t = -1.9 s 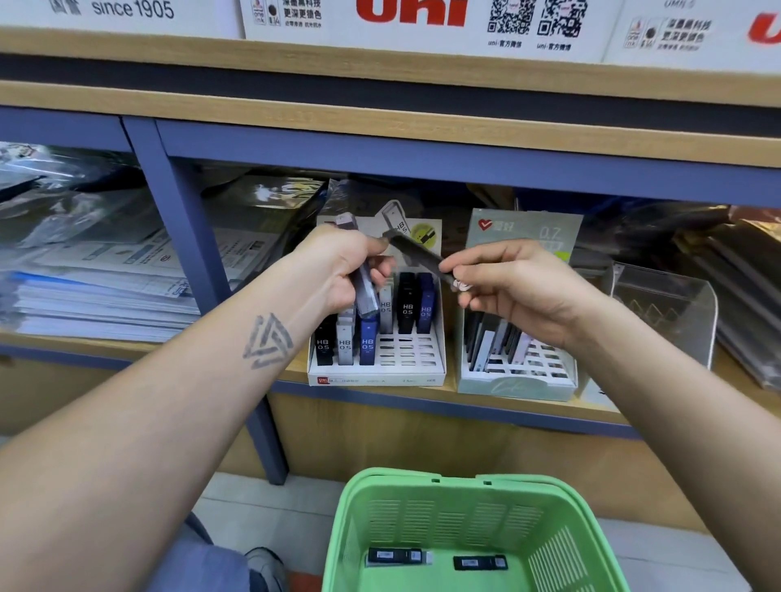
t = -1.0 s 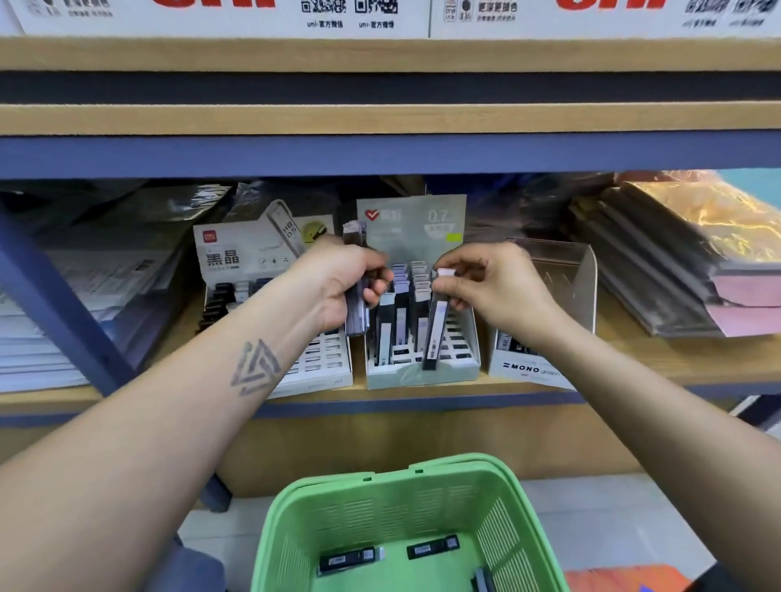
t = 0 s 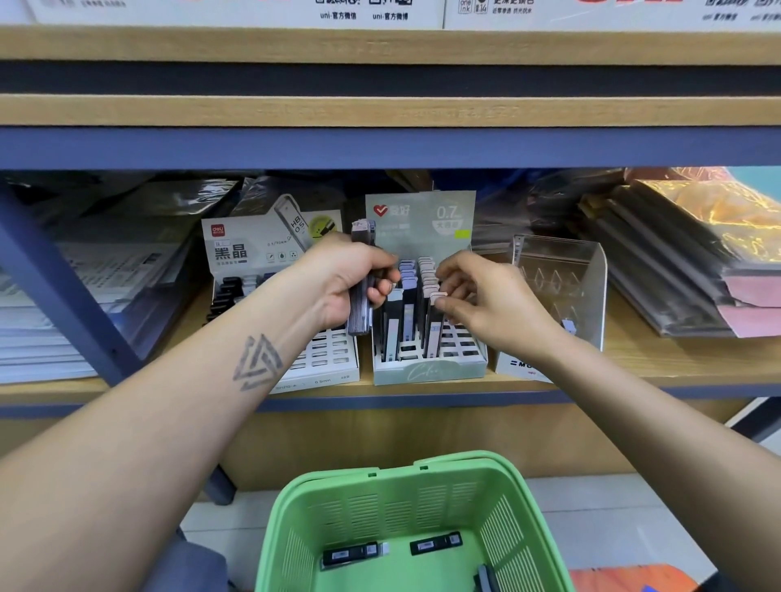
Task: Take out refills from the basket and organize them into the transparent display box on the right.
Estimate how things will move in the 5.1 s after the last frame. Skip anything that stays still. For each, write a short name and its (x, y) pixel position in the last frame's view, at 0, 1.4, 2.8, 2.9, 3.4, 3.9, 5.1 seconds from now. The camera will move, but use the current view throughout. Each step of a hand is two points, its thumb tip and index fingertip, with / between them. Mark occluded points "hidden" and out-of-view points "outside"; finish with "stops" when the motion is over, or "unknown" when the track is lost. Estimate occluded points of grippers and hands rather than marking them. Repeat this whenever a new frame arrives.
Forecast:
long pink-capped refill case: (360, 278) (369, 300) (471, 277) (470, 277) (461, 296) stops
long lavender-capped refill case: (362, 278) (377, 290) (384, 263) (384, 263) (383, 266) (410, 274) (463, 289)
left hand: (393, 267)/(393, 266) (408, 286)/(399, 268) (400, 250)/(403, 251) (400, 250)/(402, 251) (396, 252)/(397, 251) (413, 267)/(428, 270) (396, 281)/(404, 270)
right hand: (438, 298)/(433, 280) (385, 249)/(399, 246) (475, 261)/(470, 251) (474, 263)/(469, 252) (475, 262)/(460, 256) (434, 229)/(429, 219) (475, 257)/(471, 246)

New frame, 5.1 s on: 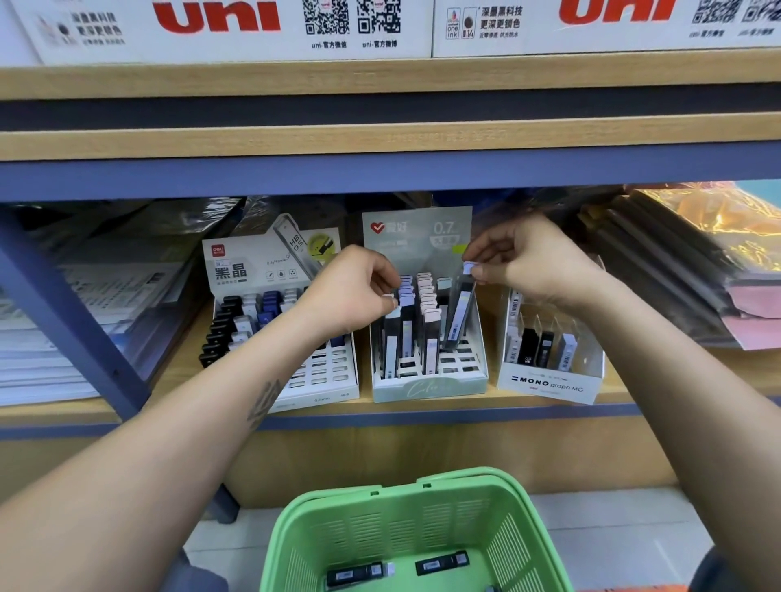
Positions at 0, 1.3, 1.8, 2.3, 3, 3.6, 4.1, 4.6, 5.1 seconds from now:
long lavender-capped refill case: (460, 305) (416, 336) (415, 317) (412, 326) (414, 329) (414, 333) (413, 335) (415, 317) (415, 317)
left hand: (393, 299)/(401, 287) (381, 307)/(393, 304) (382, 306)/(394, 303) (380, 307)/(393, 303) (379, 307)/(393, 303) (382, 307)/(394, 303) (363, 313)/(386, 311) (373, 531)/(380, 529) outside
right hand: (472, 272)/(467, 262) (407, 307)/(407, 303) (408, 285)/(408, 280) (404, 304)/(402, 296) (409, 307)/(407, 302) (418, 297)/(399, 300) (419, 306)/(394, 310) (442, 528)/(423, 534) outside/(474, 583)

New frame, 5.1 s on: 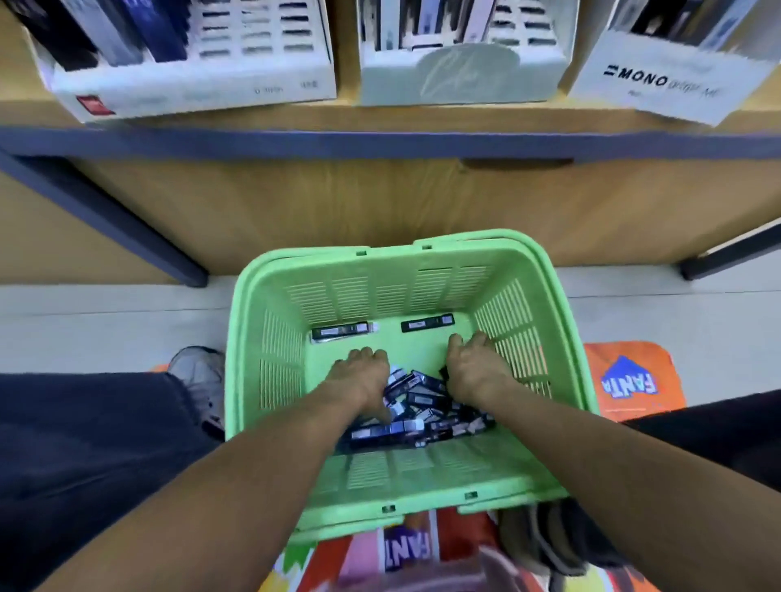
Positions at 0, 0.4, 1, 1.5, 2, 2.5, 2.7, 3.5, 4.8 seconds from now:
bunch of assorted refill cases: (415, 403) (418, 402) (412, 388) (409, 379) (403, 371) (399, 372) (398, 367) (394, 373) (385, 356)
black HB 0.5 refill case: hidden hidden hidden hidden hidden hidden hidden (423, 351) (427, 369)
left hand: (391, 421)/(377, 363) (398, 449)/(394, 368) (410, 425)/(398, 395) (396, 376)/(386, 366) (413, 361)/(403, 379) (422, 362)/(400, 357) (424, 361)/(396, 346) (417, 401)/(417, 376) (402, 343)/(391, 320)
right hand: (466, 376)/(462, 341) (445, 422)/(457, 353) (441, 409)/(426, 365) (422, 409)/(419, 371) (420, 396)/(413, 392) (411, 402)/(413, 367) (404, 400)/(413, 359) (414, 362)/(398, 305) (400, 401)/(400, 383)

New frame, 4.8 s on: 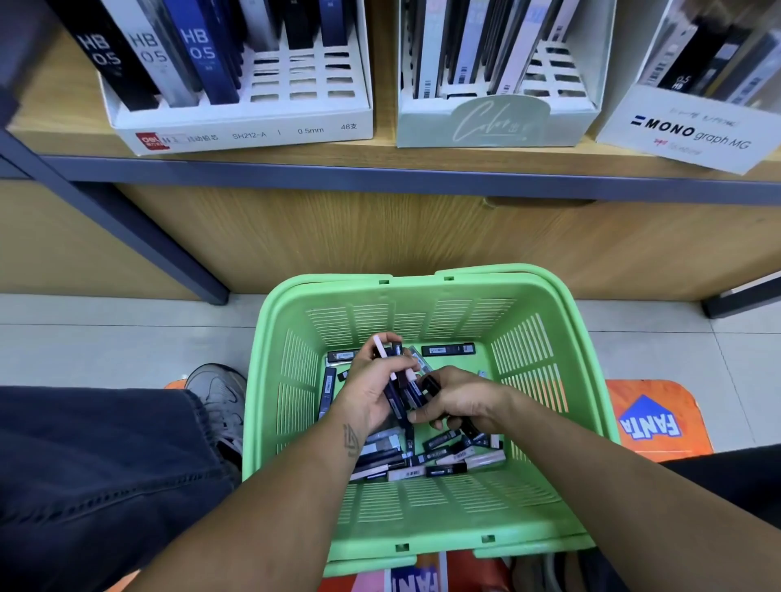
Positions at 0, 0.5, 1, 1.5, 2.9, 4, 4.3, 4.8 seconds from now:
bunch of assorted refill cases: (400, 382) (393, 372) (388, 360) (381, 266) outside outside outside outside
black HB 0.5 refill case: (442, 397) (417, 381) (460, 343) (526, 253) outside hidden hidden hidden
left hand: (418, 369)/(408, 344) (405, 357)/(399, 344) (422, 358)/(415, 341) (455, 250)/(451, 230) outside outside outside outside
right hand: (414, 428)/(414, 409) (394, 414)/(396, 389) (461, 351)/(448, 334) (525, 268)/(500, 265) outside outside outside outside

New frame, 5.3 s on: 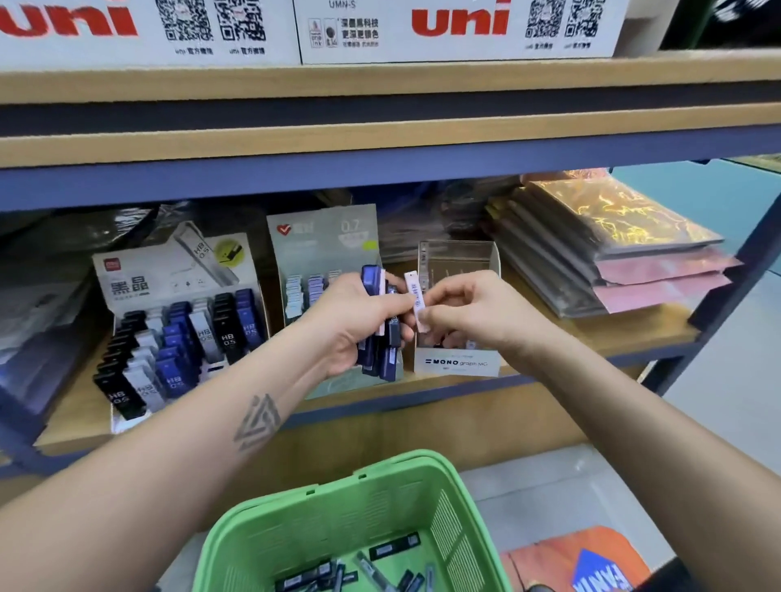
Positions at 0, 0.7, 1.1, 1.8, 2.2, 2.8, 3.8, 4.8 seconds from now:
bunch of assorted refill cases: (381, 323) (369, 275) (371, 279) (386, 308) (389, 311) (375, 311) (303, 278) (198, 282)
small pale pink refill case: (416, 302) (464, 274) (466, 277) (493, 327) (487, 335) hidden hidden hidden
blue HB 0.5 refill case: hidden (384, 300) (387, 307) hidden hidden (392, 330) (356, 264) (295, 299)
small black refill case: hidden (385, 275) (387, 280) (401, 309) (404, 316) (385, 308) (322, 281) (218, 280)
left hand: (412, 301)/(412, 298) (403, 255)/(401, 252) (404, 259)/(403, 256) (418, 290)/(419, 284) (420, 297)/(423, 292) (399, 294)/(400, 293) (333, 259)/(336, 258) (240, 258)/(236, 258)
right hand: (428, 313)/(419, 306) (467, 256)/(472, 244) (470, 262)/(472, 252) (496, 312)/(494, 306) (498, 322)/(493, 322) (397, 311)/(403, 306) (388, 256)/(377, 262) (280, 293)/(275, 255)

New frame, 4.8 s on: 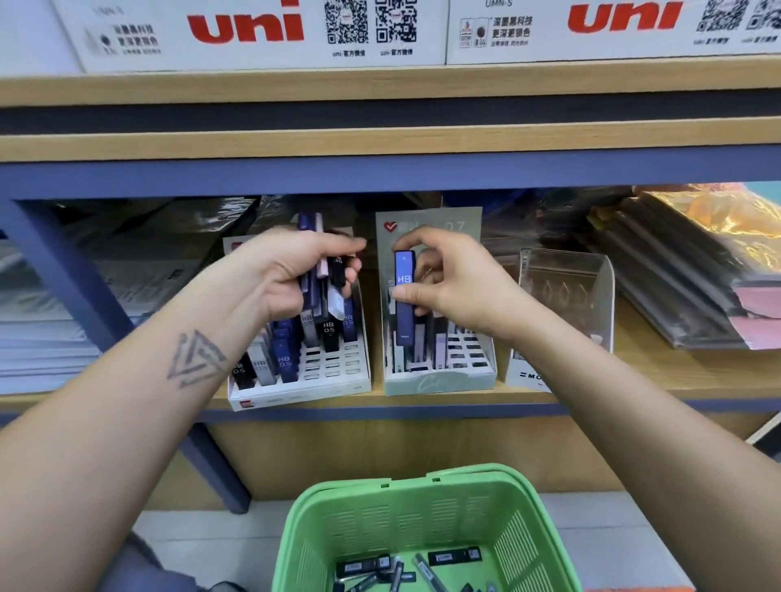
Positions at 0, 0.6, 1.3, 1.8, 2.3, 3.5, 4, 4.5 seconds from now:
bunch of assorted refill cases: (320, 271) (273, 308) (281, 312) (302, 311) (325, 305) (471, 304) (466, 304) (462, 307)
blue HB 0.5 refill case: (404, 297) (341, 316) (345, 306) stops
small black refill case: (337, 271) (290, 301) (304, 306) (329, 311) (411, 270) (563, 290) (550, 289) (536, 302)
left hand: (358, 252)/(355, 252) (293, 296)/(298, 291) (295, 301)/(311, 300) (320, 307)/(331, 293) (354, 288)/(358, 284) (507, 288)/(503, 286) (501, 293)/(499, 288) (496, 296)/(496, 291)
right hand: (392, 289)/(389, 252) (344, 299)/(339, 290) (342, 289)/(335, 291) (327, 322)/(316, 276) (396, 262)/(391, 242) (573, 276)/(573, 263) (559, 275)/(556, 264) (557, 289)/(539, 283)

